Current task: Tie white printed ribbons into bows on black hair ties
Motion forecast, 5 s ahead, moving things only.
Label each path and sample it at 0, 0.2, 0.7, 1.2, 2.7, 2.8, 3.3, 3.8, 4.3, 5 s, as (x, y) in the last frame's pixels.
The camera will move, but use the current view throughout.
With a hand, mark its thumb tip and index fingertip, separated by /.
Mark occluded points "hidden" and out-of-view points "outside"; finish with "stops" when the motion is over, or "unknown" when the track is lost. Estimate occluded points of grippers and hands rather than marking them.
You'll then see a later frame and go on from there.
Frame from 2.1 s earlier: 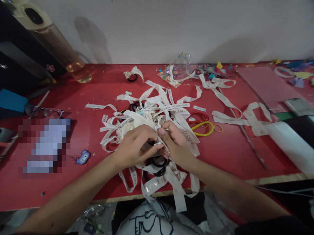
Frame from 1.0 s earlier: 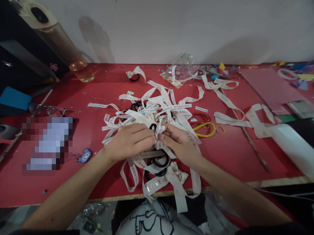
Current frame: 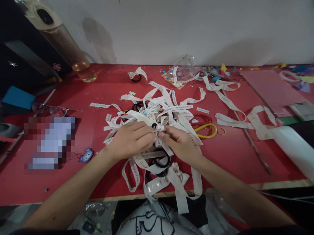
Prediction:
black hair tie with narrow black-printed white ribbon bow: (158, 133) (159, 129) (158, 131) (159, 133) (156, 135) (156, 135) (156, 135) (161, 129) (163, 128) (163, 127)
left hand: (154, 136)/(151, 140) (155, 136)/(153, 137) (155, 130)/(155, 129) (155, 134)/(158, 134) (155, 128)/(153, 134) (154, 128)/(152, 134) (155, 126)/(153, 132) (155, 126)/(153, 131) (159, 137)/(153, 137) (157, 131)/(153, 134)
right hand: (157, 133)/(158, 138) (157, 133)/(159, 129) (155, 135)/(160, 128) (160, 128)/(161, 126) (154, 136)/(158, 134) (154, 138)/(156, 134) (153, 138)/(157, 133) (161, 131)/(164, 128) (163, 129)/(166, 127) (160, 133)/(162, 124)

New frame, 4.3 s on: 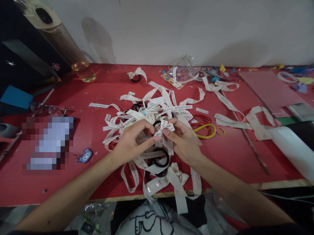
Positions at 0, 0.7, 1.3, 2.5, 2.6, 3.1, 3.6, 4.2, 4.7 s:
left hand: (159, 137)/(153, 137) (157, 131)/(152, 134) (159, 131)/(156, 127) (154, 127)/(153, 129) (156, 129)/(152, 132) (157, 133)/(154, 137) (158, 132)/(153, 136) (158, 133)/(153, 137) (157, 133)/(153, 134)
right hand: (162, 129)/(166, 127) (160, 134)/(162, 124) (160, 130)/(159, 131) (159, 131)/(162, 129) (163, 128)/(165, 126) (161, 131)/(166, 127) (162, 131)/(166, 126) (160, 131)/(165, 124) (160, 132)/(163, 126)

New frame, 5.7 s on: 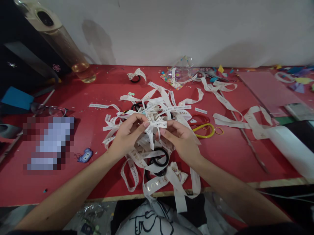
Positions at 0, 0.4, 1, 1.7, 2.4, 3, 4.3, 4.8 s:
black hair tie with narrow black-printed white ribbon bow: (156, 127) (160, 128) (160, 129) (161, 132) (159, 132) (159, 130) (159, 112) (145, 70)
left hand: (150, 121)/(147, 125) (154, 128)/(153, 129) (154, 130)/(153, 130) (155, 131)/(153, 132) (154, 129)/(154, 131) (155, 128)/(152, 129) (159, 146)/(159, 142) (162, 153)/(161, 146)
right hand: (159, 129)/(160, 128) (160, 130)/(163, 123) (161, 129)/(160, 125) (158, 132)/(157, 126) (163, 128)/(161, 128) (163, 126)/(162, 124) (169, 110)/(172, 104) (151, 71)/(153, 67)

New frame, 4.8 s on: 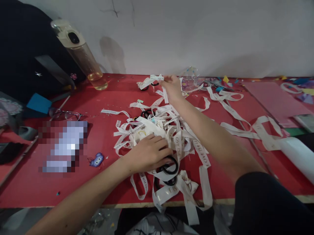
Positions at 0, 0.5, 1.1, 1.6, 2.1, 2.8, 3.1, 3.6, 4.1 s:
black hair tie with narrow black-printed white ribbon bow: (157, 80) (165, 84) stops
black hair tie with cream ribbon bow: (144, 85) (142, 85) (140, 90) (125, 107) (129, 116) (123, 137) (124, 147) (121, 143) hidden
wide white ribbon with gold lettering: hidden hidden hidden hidden hidden (152, 126) (153, 128) (155, 144) (157, 151)
left hand: (172, 160)/(170, 153) (171, 156)/(168, 153) (170, 156)/(168, 153) (122, 105)/(113, 98) (127, 105)/(127, 107) (126, 139)/(127, 135) (126, 146)/(130, 139) (117, 143)/(122, 143) (150, 142)/(158, 140)
right hand: (160, 80)/(162, 77) (145, 86)/(140, 79) (143, 85)/(140, 87) (124, 100)/(124, 102) (131, 122)/(127, 111) (176, 127)/(172, 126) (164, 139)/(159, 132) (172, 135)/(166, 136) (158, 140)/(155, 137)

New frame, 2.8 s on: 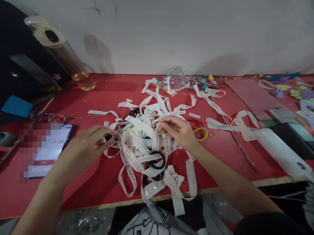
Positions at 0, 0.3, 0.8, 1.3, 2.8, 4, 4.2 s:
black hair tie with cream ribbon bow: (109, 137) (111, 147) (109, 143) hidden hidden hidden (101, 138)
wide white ribbon with gold lettering: (139, 125) (140, 127) (140, 142) (144, 148) (173, 129) (165, 130) (160, 125)
left hand: (113, 139)/(115, 135) (114, 146)/(119, 139) (105, 143)/(110, 143) (138, 141)/(145, 138) (133, 135)/(133, 137) (159, 142)/(161, 141) (144, 127)/(145, 132)
right hand: (161, 124)/(158, 124) (152, 137)/(147, 130) (158, 132)/(152, 134) (145, 138)/(142, 135) (186, 114)/(178, 123) (167, 125)/(156, 129) (166, 126)/(159, 130)

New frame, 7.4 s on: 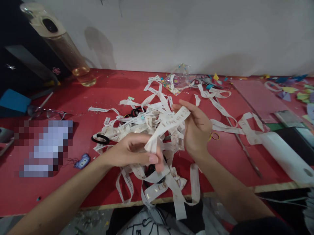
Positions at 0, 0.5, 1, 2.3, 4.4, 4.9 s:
wide white ribbon with gold lettering: (168, 125) (154, 125) (161, 135) (158, 146) (134, 131) (160, 138)
left hand: (158, 163)/(162, 162) (141, 122)/(153, 119) (153, 133)/(146, 132) (173, 174)/(177, 178) (184, 141)/(218, 128) (179, 152)/(195, 152)
right hand: (182, 112)/(178, 103) (176, 138)/(166, 130) (165, 154)/(161, 137) unknown

